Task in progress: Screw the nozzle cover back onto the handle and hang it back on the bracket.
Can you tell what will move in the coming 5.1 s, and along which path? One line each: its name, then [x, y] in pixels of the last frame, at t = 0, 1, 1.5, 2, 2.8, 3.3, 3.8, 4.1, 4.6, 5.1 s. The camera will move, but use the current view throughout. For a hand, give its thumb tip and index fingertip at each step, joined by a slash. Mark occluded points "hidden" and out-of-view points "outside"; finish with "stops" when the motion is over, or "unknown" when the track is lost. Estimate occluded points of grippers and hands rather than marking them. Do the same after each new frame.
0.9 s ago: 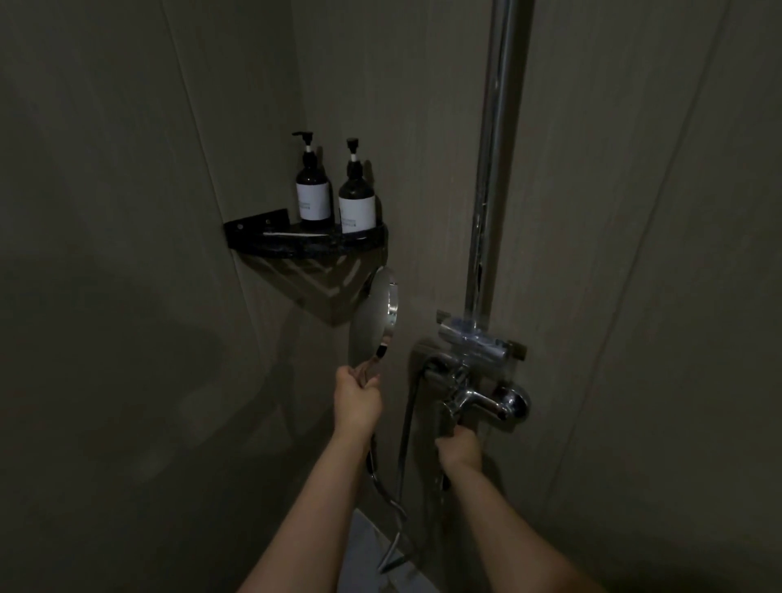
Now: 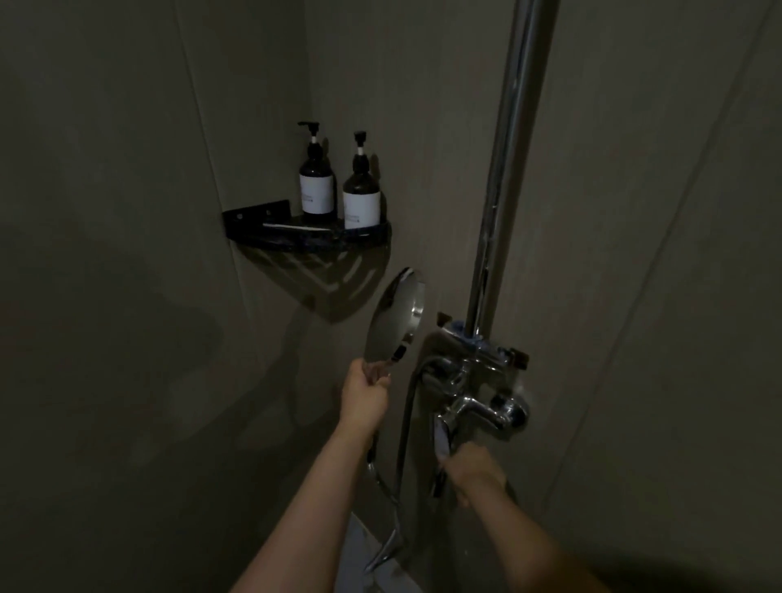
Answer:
round chrome handheld shower head: [395, 322] [459, 339] [576, 306] [589, 236] [563, 201] [588, 205] [580, 199] [561, 223] [562, 226] [549, 230]
left hand: [387, 377]/[385, 365] [423, 381]/[443, 365] [518, 424]/[524, 415] [511, 386]/[521, 385] [505, 379]/[510, 378] [505, 379]/[512, 379] [505, 391]/[509, 392] stops
right hand: [440, 452]/[452, 474] [415, 391]/[417, 371] [511, 362]/[516, 366] [521, 292]/[524, 299] [503, 262]/[507, 270] [509, 268]/[506, 286] [503, 281]/[503, 292] [497, 295]/[500, 308] [501, 297]/[499, 307] [489, 327]/[492, 339]

